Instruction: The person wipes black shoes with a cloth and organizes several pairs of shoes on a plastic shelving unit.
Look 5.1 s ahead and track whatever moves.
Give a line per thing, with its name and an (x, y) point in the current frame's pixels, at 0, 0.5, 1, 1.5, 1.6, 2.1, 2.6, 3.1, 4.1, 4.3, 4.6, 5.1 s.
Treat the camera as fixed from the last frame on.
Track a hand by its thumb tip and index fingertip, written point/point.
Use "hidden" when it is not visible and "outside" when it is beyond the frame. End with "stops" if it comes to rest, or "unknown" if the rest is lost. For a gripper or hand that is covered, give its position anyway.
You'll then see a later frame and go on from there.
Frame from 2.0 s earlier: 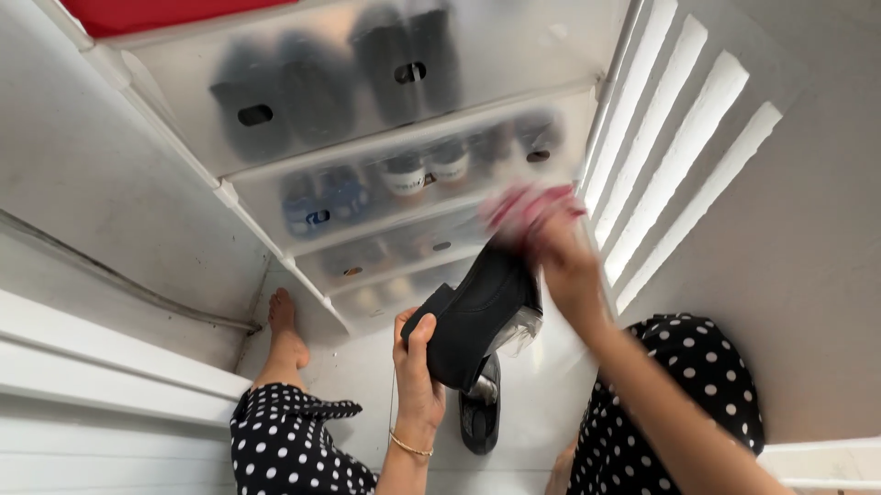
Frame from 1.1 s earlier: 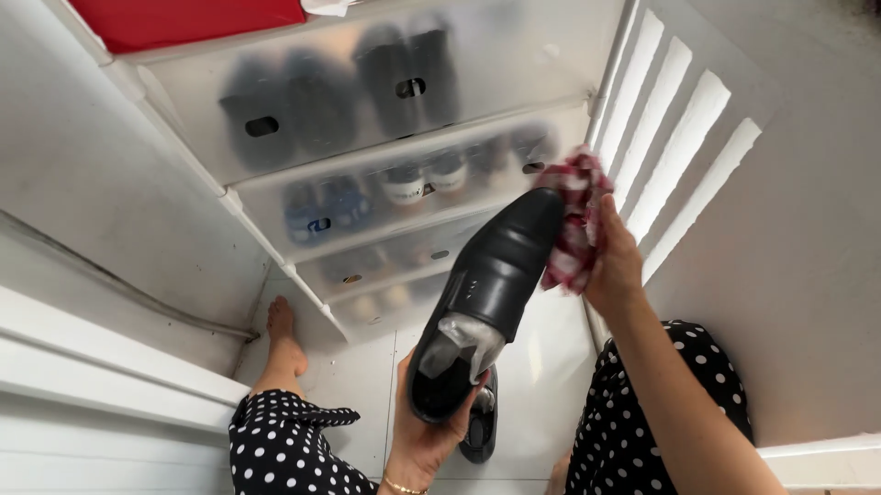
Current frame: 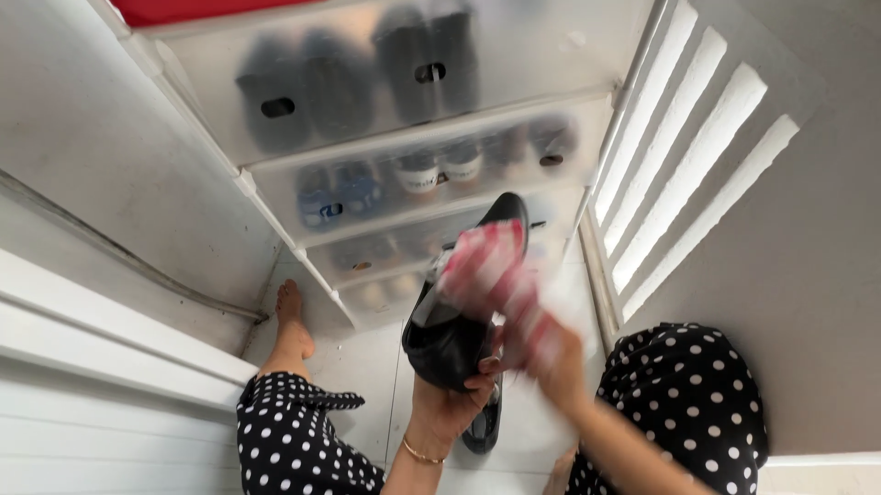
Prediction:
black leather shoe: (454, 323) (474, 284) (458, 281) (499, 345) (499, 330) (404, 333) (420, 358) (433, 350) (460, 324) (448, 317) (459, 319) (456, 321)
red and white checkered cloth: (496, 286) (437, 386) (438, 335) (525, 227) (575, 196) (517, 256) (506, 359) (482, 385) stops
translucent white plastic bag: (440, 275) (475, 253) (503, 306) (534, 364) (515, 373) (392, 320) (417, 342) (435, 340) (477, 327) (463, 322) (472, 327) (468, 320)
left hand: (447, 333)/(485, 324) (440, 302)/(479, 298) (467, 322)/(470, 314) (448, 359)/(471, 340) (436, 361)/(466, 343) (388, 358)/(419, 345) (405, 380)/(434, 370) (413, 372)/(437, 373) (437, 354)/(456, 341) (420, 349)/(453, 345) (433, 354)/(457, 352) (423, 352)/(459, 345)
right hand: (530, 324)/(521, 304) (509, 365)/(504, 348) (512, 333)/(506, 323) (555, 243)/(551, 241) (577, 228)/(564, 224) (562, 236)/(548, 225) (527, 373)/(539, 358) (472, 347)/(481, 340) (473, 339)/(479, 281) (469, 347)/(465, 283) (463, 341)/(476, 283) (469, 343)/(461, 287)

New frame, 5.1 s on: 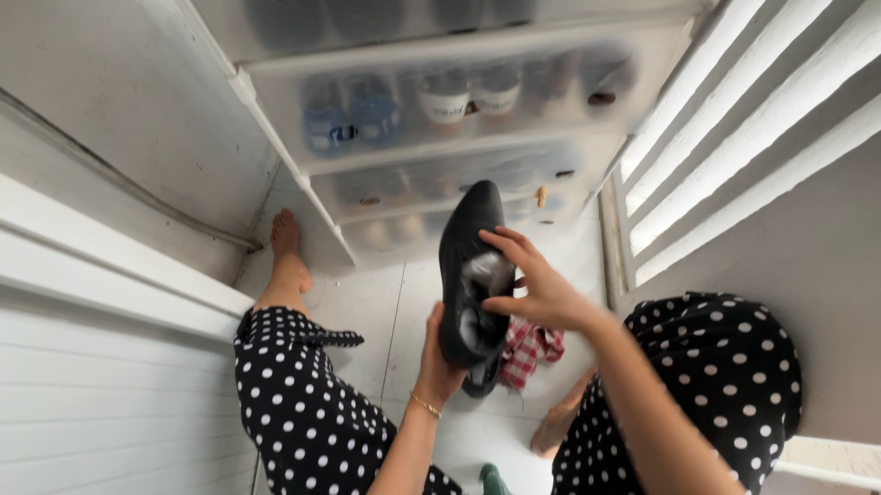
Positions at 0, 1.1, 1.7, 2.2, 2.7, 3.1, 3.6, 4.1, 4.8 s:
black leather shoe: (474, 272) (473, 269) (455, 272) (455, 292) (430, 270) (424, 254) (454, 262) (470, 269) (476, 287)
translucent white plastic bag: (487, 272) (492, 268) (477, 264) (468, 264) (460, 265) (437, 260) (475, 268) (477, 291) (552, 275)
left hand: (435, 305)/(474, 299) (446, 305)/(470, 297) (434, 306)/(463, 296) (450, 311)/(475, 307) (414, 304)/(449, 296) (395, 305)/(433, 294) (427, 301)/(454, 297) (431, 311)/(458, 301) (445, 306)/(469, 304)
right hand: (491, 299)/(486, 235) (479, 292)/(486, 229) (496, 284)/(484, 226) (490, 268)/(486, 229) (560, 248)/(551, 244) (493, 364)/(500, 364) (473, 284)/(499, 269) (500, 305)/(510, 315) (601, 255)/(584, 251)

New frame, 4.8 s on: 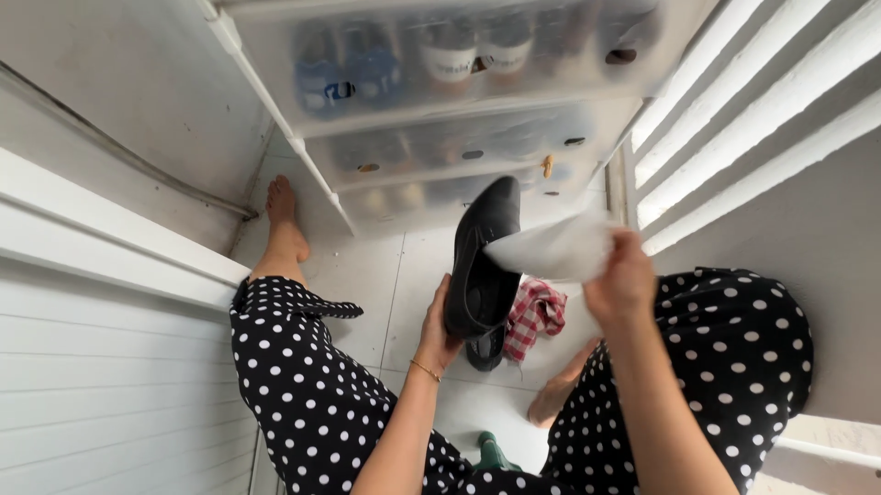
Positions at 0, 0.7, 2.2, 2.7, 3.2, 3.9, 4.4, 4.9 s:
black leather shoe: (483, 258) (467, 310) stops
translucent white plastic bag: (557, 249) (542, 236) (507, 245) (507, 251) (512, 260) (535, 248) (550, 261) (539, 277)
left hand: (443, 280)/(468, 278) (418, 301)/(400, 297) (494, 284)/(480, 260) (499, 268)/(492, 238) (522, 276)/(504, 262) (525, 272)/(522, 250) (539, 278)/(542, 254) (550, 278)/(521, 229)
right hand: (610, 229)/(592, 224) (608, 233)/(587, 225) (551, 223)/(549, 211) (556, 221)/(529, 225) (541, 235)/(525, 230) (541, 236)/(530, 225) (561, 226)/(540, 224) (573, 218)/(546, 216)

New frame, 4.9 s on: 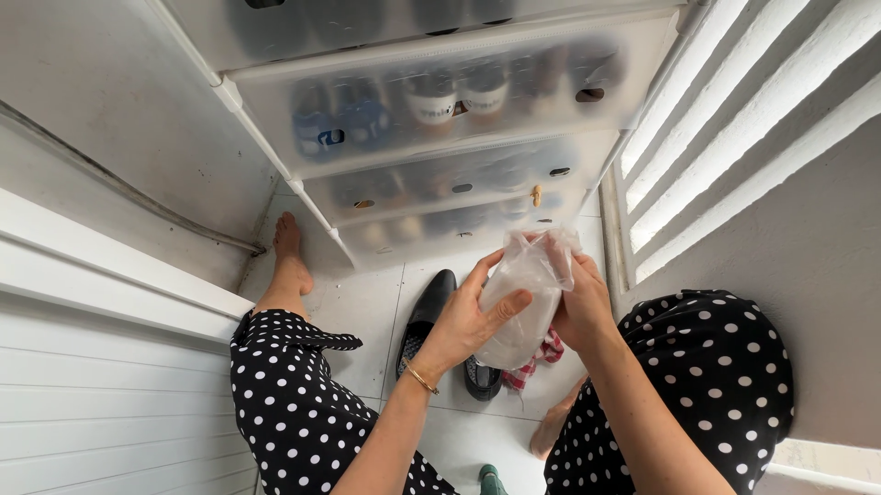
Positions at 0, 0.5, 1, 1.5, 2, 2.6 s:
translucent white plastic bag: (523, 298) (496, 272) (485, 261) (500, 293) (490, 298) (494, 269)
left hand: (528, 299)/(506, 252) (489, 309)/(471, 247) (486, 297)/(467, 253) (516, 311)/(497, 269) (492, 274)/(478, 252) (494, 271)/(493, 250)
right hand: (554, 241)/(530, 240) (533, 261)/(519, 242) (497, 335)/(543, 200) (511, 274)/(504, 264) (496, 287)/(484, 258) (508, 280)/(506, 257)

